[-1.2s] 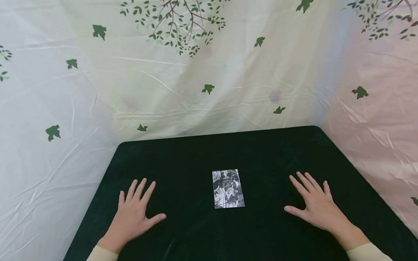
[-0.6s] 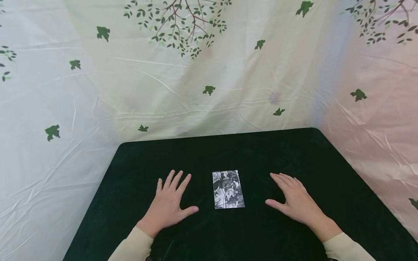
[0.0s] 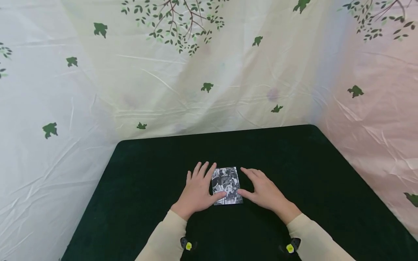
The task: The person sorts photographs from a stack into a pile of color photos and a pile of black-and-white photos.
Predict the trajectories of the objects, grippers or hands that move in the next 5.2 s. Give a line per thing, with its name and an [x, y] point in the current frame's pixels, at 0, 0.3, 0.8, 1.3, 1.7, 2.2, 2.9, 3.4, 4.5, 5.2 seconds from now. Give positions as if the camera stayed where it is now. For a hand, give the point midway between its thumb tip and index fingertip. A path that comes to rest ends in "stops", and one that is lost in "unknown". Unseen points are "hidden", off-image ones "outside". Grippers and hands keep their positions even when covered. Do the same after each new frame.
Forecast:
black-and-white photograph: [227, 186] [227, 186] [227, 186] [226, 186] [226, 185] [227, 184] [225, 182] [224, 180] [220, 177] [190, 187]
left hand: [221, 177] [222, 176] [216, 183] [217, 187] [217, 188] [218, 188] [214, 182] [213, 179] [206, 175] [177, 185]
right hand: [240, 180] [235, 177] [235, 179] [235, 182] [235, 181] [236, 182] [237, 181] [236, 181] [233, 175] [203, 184]

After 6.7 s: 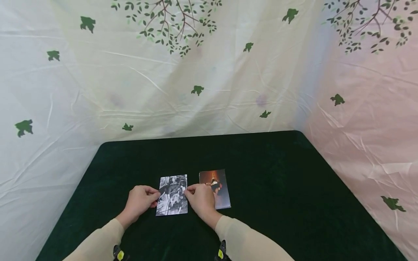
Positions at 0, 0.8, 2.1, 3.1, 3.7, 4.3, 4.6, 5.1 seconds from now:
dark orange photograph: [215, 188] [215, 188] [215, 188] [215, 188] [205, 195] stops
left hand: [161, 194] [161, 195] [201, 186] [203, 188] stops
right hand: [185, 190] [187, 190] [226, 178] [223, 183] stops

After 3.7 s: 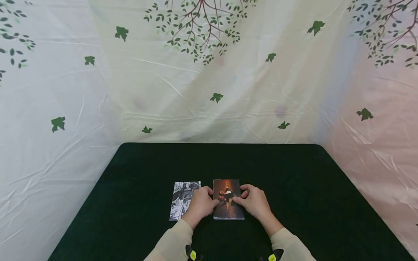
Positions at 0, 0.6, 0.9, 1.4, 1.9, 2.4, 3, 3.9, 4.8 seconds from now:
dark orange photograph: [228, 199] [228, 198] [229, 198] [228, 197] [228, 196] [230, 194] [234, 190] [268, 195] [270, 197]
left hand: [217, 197] [217, 197] [217, 197] [217, 197] [217, 197] [217, 195] [221, 190] [255, 193] [257, 196]
right hand: [238, 192] [238, 192] [238, 192] [238, 192] [239, 191] [241, 188] [246, 183] [278, 189] [280, 191]

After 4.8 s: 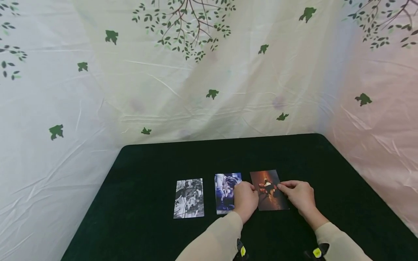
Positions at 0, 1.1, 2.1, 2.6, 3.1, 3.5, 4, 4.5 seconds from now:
dark orange photograph: [268, 190] [272, 189] [268, 192] [259, 190] stops
left hand: [257, 190] [258, 190] [236, 183] [212, 181] [213, 185] [216, 189] [217, 191] [218, 192]
right hand: [280, 183] [281, 185] [282, 185] [263, 179] [240, 182] [240, 186] stops

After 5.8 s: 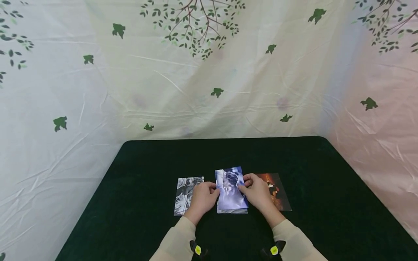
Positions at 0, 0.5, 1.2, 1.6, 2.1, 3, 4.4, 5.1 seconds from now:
blue-purple photograph: [231, 188] [230, 185] [230, 179] [231, 179] [241, 174] [267, 177] [275, 189] [274, 192]
left hand: [219, 186] [215, 183] [216, 176] [217, 175] [227, 170] [251, 173] [260, 186] [260, 188]
right hand: [242, 182] [242, 177] [243, 173] [244, 173] [254, 168] [279, 172] [286, 184] [284, 187]

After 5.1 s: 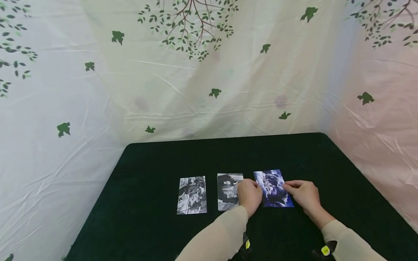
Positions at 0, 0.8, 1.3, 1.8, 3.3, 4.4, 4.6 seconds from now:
left hand: [260, 186] [259, 186] [259, 185] [259, 185] [216, 185] [221, 193] [222, 195]
right hand: [284, 184] [284, 185] [283, 186] [283, 185] [248, 185] [242, 189] [242, 190]

